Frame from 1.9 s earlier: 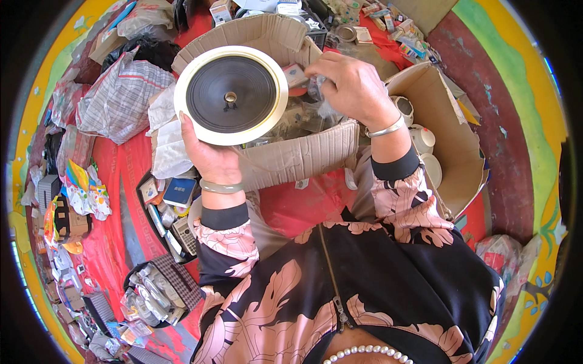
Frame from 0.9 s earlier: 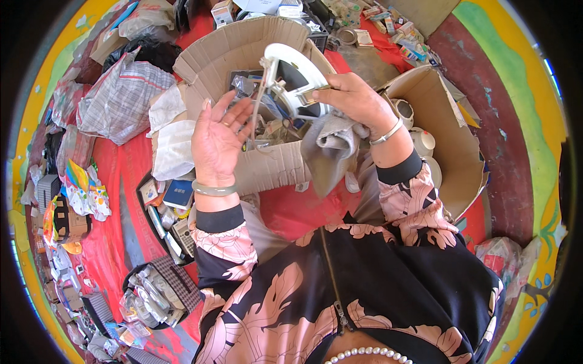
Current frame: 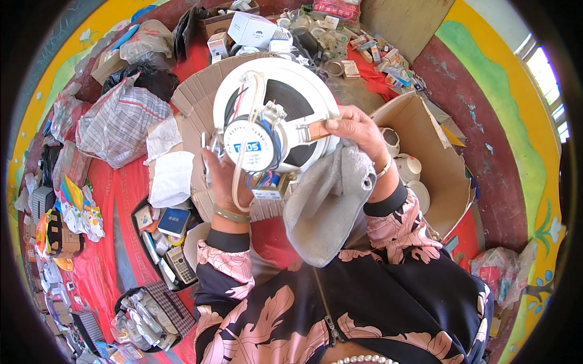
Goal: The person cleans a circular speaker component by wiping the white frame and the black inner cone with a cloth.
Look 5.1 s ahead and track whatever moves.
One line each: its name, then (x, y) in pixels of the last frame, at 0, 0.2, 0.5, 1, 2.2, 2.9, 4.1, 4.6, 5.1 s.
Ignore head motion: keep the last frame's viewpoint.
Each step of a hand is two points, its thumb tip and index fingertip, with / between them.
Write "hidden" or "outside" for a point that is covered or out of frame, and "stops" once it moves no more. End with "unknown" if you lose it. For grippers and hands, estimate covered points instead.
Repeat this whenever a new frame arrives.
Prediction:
round white speaker with black cone: (271, 118) (253, 131) (252, 135) (259, 142) (268, 161) (262, 174) (266, 174) (279, 163) (276, 132)
grey cleaning cloth: (326, 200) (315, 202) (319, 190) (325, 188) (297, 157) (286, 185) (297, 188) (312, 180) (374, 125)
left hand: (202, 148)/(242, 131) (185, 158)/(217, 130) (186, 158)/(213, 129) (215, 171)/(221, 136) (263, 178)/(263, 155) (267, 184)/(268, 159) (259, 182)/(266, 161) (281, 166)/(284, 151) (235, 133)/(246, 136)
right hand: (329, 122)/(309, 123) (319, 129)/(300, 132) (311, 130)/(296, 129) (311, 146)/(292, 139) (300, 144)/(283, 112) (289, 162)/(275, 153) (302, 166)/(287, 155) (318, 157)/(297, 145) (399, 79)/(389, 65)

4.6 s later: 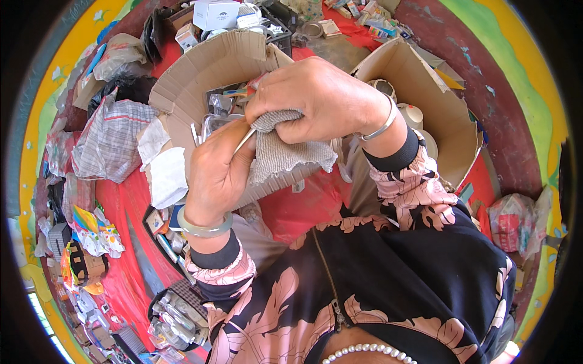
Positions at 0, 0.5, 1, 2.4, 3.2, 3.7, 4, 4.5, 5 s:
round white speaker with black cone: (249, 136) (242, 106) (235, 120) (249, 137) (250, 138) (236, 133) (228, 129) (215, 123) (201, 117)
grey cleaning cloth: (285, 147) (351, 75) (298, 57) (266, 119) (293, 126) (299, 119) (288, 101) (306, 39) (265, 98)
left hand: (251, 139)/(252, 124) (198, 118)/(214, 117) (185, 139)/(199, 132) (227, 133)/(234, 130) (219, 144)/(228, 137) (169, 161)/(188, 140) (159, 159)/(176, 131) unknown
right hand: (287, 121)/(259, 114) (368, 21)/(353, 9) (308, 29)/(296, 19) (247, 100)/(238, 95) (278, 103)/(257, 99) (281, 88)/(260, 79) (281, 59)/(263, 51) (336, 11)/(317, 0) (250, 62)/(235, 58)

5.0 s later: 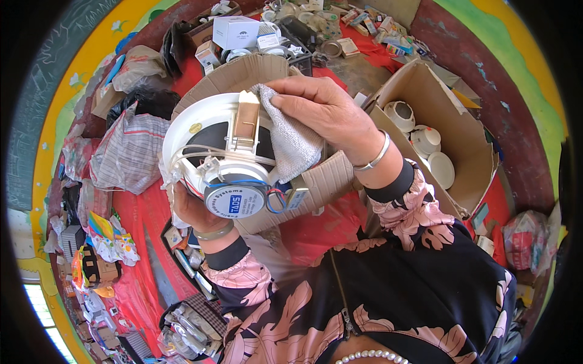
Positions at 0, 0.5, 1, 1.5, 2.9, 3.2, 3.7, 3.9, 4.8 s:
round white speaker with black cone: (226, 153) (239, 158) (234, 155) (226, 153) (232, 153) (229, 148) (194, 140) (213, 133) (275, 174)
grey cleaning cloth: (291, 141) (307, 149) (306, 140) (317, 90) (299, 122) (298, 120) (273, 171) (286, 156) (275, 150)
left hand: (171, 184)/(184, 152) (177, 184)/(188, 157) (170, 192)/(182, 157) (166, 195)/(175, 161) (170, 189)/(179, 156) (162, 191)/(173, 156) (151, 196)/(160, 163) (157, 194)/(173, 150) (263, 184)/(262, 174)
right hand: (276, 104)/(260, 97) (296, 119)/(275, 117) (287, 118)/(263, 108) (335, 58)/(328, 43) (287, 114)/(275, 98) (282, 115)/(268, 100) (259, 128)/(248, 115) (274, 103)/(263, 89) (285, 154)/(271, 142)

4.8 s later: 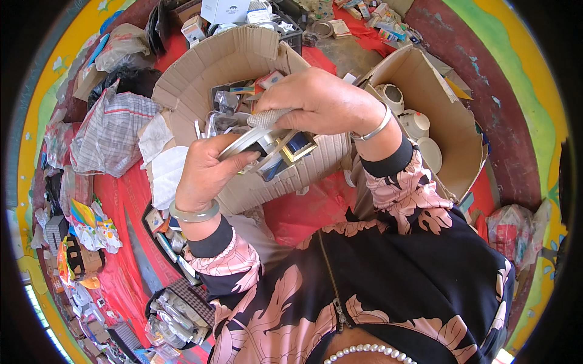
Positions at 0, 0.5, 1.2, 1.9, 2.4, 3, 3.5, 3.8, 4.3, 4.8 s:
round white speaker with black cone: (266, 146) (250, 127) (242, 130) (227, 108) (213, 103) (187, 100) (189, 100) (192, 98) (199, 100) (223, 94)
grey cleaning cloth: (269, 118) (332, 56) (311, 72) (345, 63) (322, 68) (319, 117) (322, 168) (309, 171) (286, 207) (338, 196)
left hand: (252, 157)/(251, 146) (230, 147)/(230, 142) (241, 135)/(245, 130) (191, 148)/(188, 125) (167, 150)/(171, 122) (150, 152)/(156, 122) (152, 141)/(157, 117) (159, 133)/(163, 112) (167, 130)/(171, 110) (188, 121)/(191, 102)
right hand: (279, 122)/(264, 109) (353, 25)/(348, 13) (266, 124)/(256, 119) (337, 41)/(334, 32) (312, 33)/(311, 16) (286, 88)/(275, 76) (301, 145)/(289, 138) (287, 125)/(283, 113) (275, 168)/(270, 162) (290, 129)/(306, 62)

